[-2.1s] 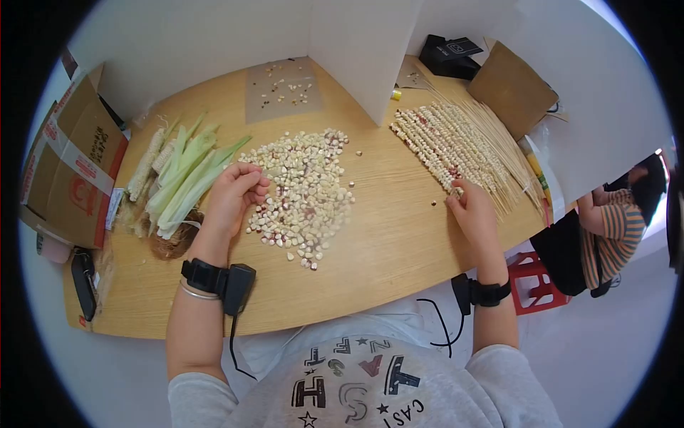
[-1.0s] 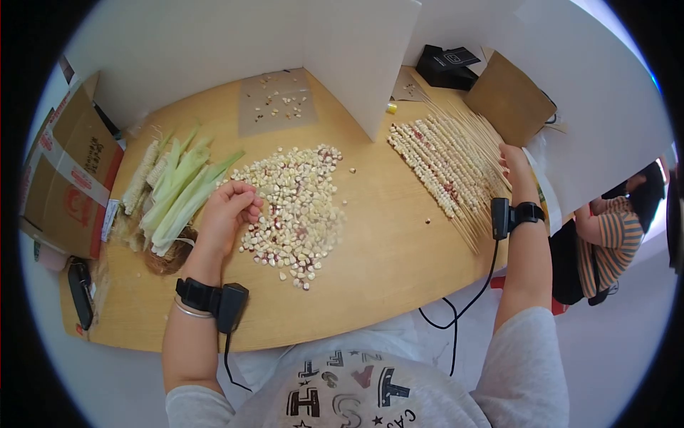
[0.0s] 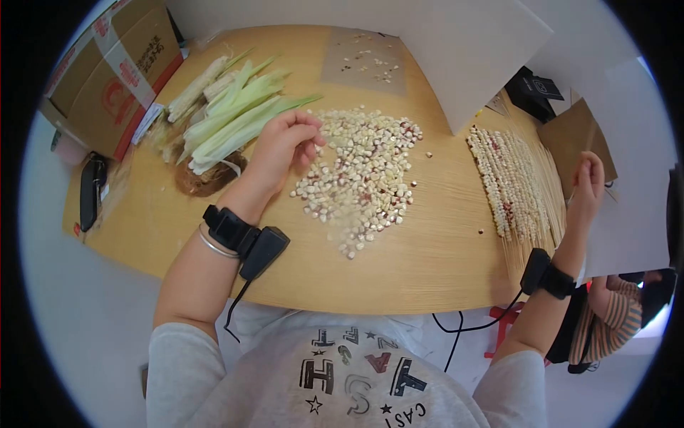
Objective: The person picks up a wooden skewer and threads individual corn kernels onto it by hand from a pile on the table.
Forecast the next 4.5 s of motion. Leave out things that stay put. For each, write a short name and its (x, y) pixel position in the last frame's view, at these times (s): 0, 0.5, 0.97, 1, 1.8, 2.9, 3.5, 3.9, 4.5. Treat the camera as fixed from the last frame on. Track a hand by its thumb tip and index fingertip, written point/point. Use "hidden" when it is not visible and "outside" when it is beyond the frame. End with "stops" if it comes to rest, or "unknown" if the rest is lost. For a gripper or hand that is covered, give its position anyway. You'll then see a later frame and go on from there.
thin wooden skewer: hidden (418, 154) (409, 119) (409, 123) (443, 106) (366, 140) (362, 141) stops
pale corn kernel: hidden hidden hidden hidden (341, 142) (307, 121) (305, 116) (308, 113) (304, 121)
left hand: (313, 129)/(318, 127) (321, 151)/(317, 152) (344, 156)/(344, 159) (344, 159)/(343, 163) (338, 144)/(341, 138) (300, 122)/(306, 117) (296, 116)/(302, 115) (298, 116)/(307, 114) (299, 120)/(310, 114)
right hand: (591, 162)/(586, 155) (431, 170)/(426, 182) (426, 166)/(415, 177) (428, 167)/(417, 179) (446, 158)/(429, 160) (419, 172)/(417, 173) (417, 173)/(416, 171) stops

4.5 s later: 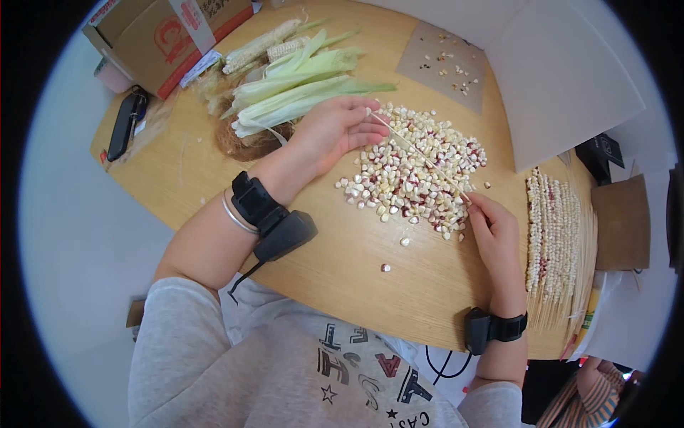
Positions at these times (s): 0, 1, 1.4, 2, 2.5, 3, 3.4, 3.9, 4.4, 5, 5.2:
thin wooden skewer: (425, 157) (425, 154) (424, 157) (425, 156) (429, 143) (415, 145) (380, 144) (377, 156) (387, 174) (389, 143) (389, 148)
pale corn kernel: (369, 111) (372, 107) (376, 108) (376, 107) (374, 91) (412, 156) (439, 213) (435, 212) (438, 221) hidden hidden
left hand: (364, 109)/(377, 106) (366, 106)/(376, 112) (368, 104)/(375, 107) (371, 105)/(380, 104) (367, 92)/(376, 91) (404, 141)/(411, 143) (436, 220)/(435, 215) (427, 211)/(428, 205) (432, 221)/(427, 216) (426, 173)/(423, 183) (429, 183)/(426, 192)
right hand: (475, 208)/(471, 196) (475, 209)/(471, 196) (473, 210)/(469, 196) (473, 209)/(468, 196) (478, 204)/(474, 196) (466, 210)/(466, 208) (445, 223)/(444, 214) (451, 227)/(449, 211) (441, 231)/(441, 229) (453, 224)/(452, 207) (447, 222)/(447, 211)

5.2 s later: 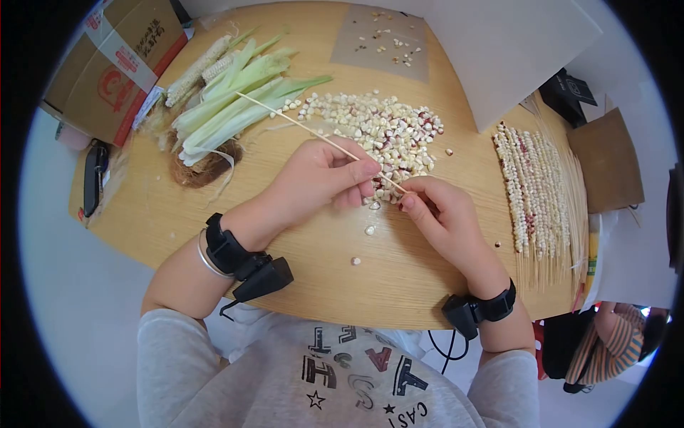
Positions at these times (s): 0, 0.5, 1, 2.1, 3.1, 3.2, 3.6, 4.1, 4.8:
thin wooden skewer: (326, 140) (390, 110) (373, 121) (378, 124) (376, 136) (376, 136) (362, 130) stops
pale corn kernel: hidden hidden hidden (338, 127) (303, 106) (300, 104) (288, 97) (294, 97) (298, 100)
left hand: (374, 165)/(375, 175) (334, 128)/(333, 124) (349, 158)/(352, 148) (337, 136)/(340, 126) (288, 100)/(295, 97) (286, 100)/(293, 96) (281, 98)/(290, 96) (288, 97)/(298, 94) (292, 99)/(302, 96)
right hand: (406, 201)/(405, 189) (450, 175)/(444, 167) (440, 176)/(433, 172) (443, 177)/(437, 170) (445, 186)/(438, 169) (444, 184)/(437, 169) (436, 178)/(432, 174) stops

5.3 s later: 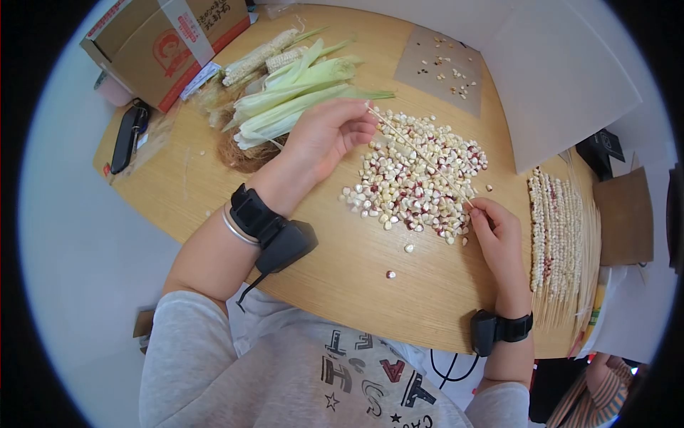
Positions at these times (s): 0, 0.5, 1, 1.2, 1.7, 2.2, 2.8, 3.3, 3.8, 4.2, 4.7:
thin wooden skewer: (422, 156) (425, 158) (411, 160) (411, 152) (434, 139) (433, 143) (431, 147) (430, 149) (425, 153) stops
pale corn kernel: (369, 105) (373, 112) (410, 160) (411, 155) hidden hidden hidden hidden hidden hidden hidden
pale corn kernel: hidden hidden hidden hidden hidden hidden (385, 145) (380, 130) (368, 109) stops
left hand: (361, 104)/(370, 105) (367, 108)/(374, 109) (398, 152)/(404, 155) (399, 150)/(406, 150) (399, 145)/(391, 140) (381, 165)/(384, 159) (380, 144)/(384, 140) (372, 126)/(381, 124) (358, 107)/(366, 109) (352, 103)/(361, 104) (357, 106)/(362, 100)

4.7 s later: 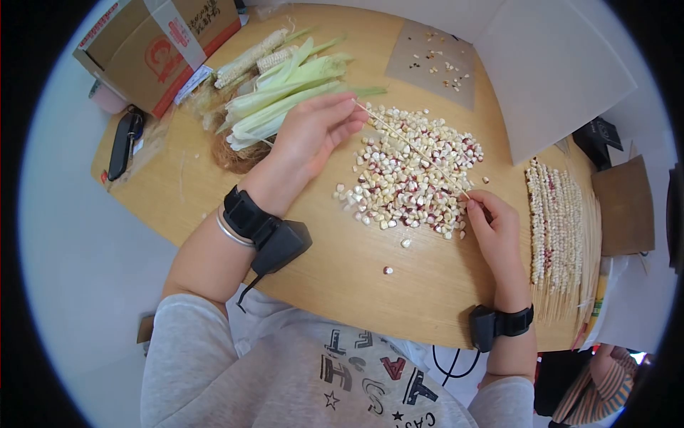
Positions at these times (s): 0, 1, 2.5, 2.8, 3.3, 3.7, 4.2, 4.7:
thin wooden skewer: (417, 150) (417, 147) (368, 148) (363, 149) (416, 127) stops
pale corn kernel: (355, 102) (359, 100) (430, 197) (433, 204) hidden hidden hidden hidden
left hand: (347, 102)/(353, 96) (352, 101)/(359, 96) (422, 197)/(426, 190) (422, 211)/(426, 202) (384, 134)/(388, 135) (391, 162)/(395, 152) (371, 182)/(368, 175) (361, 118)/(359, 112)
right hand: (470, 203)/(468, 197) (473, 202)/(469, 196) (447, 217)/(447, 212) (442, 219)/(443, 214) (480, 194)/(479, 191) unknown

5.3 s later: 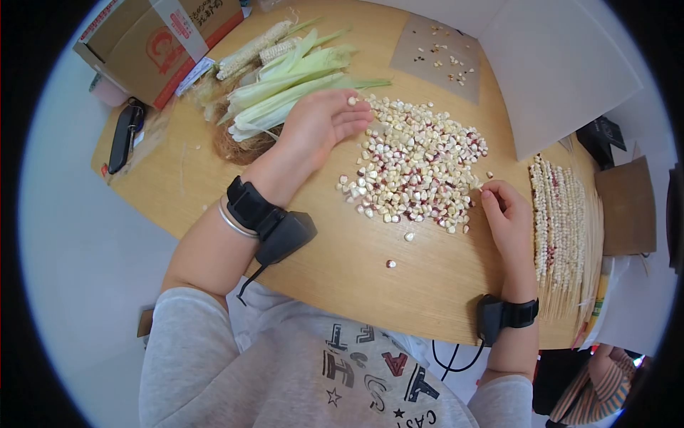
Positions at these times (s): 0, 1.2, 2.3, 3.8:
left hand: (344, 96)/(354, 94) (338, 96)/(341, 90) (336, 94)/(331, 82) (331, 89)/(330, 79)

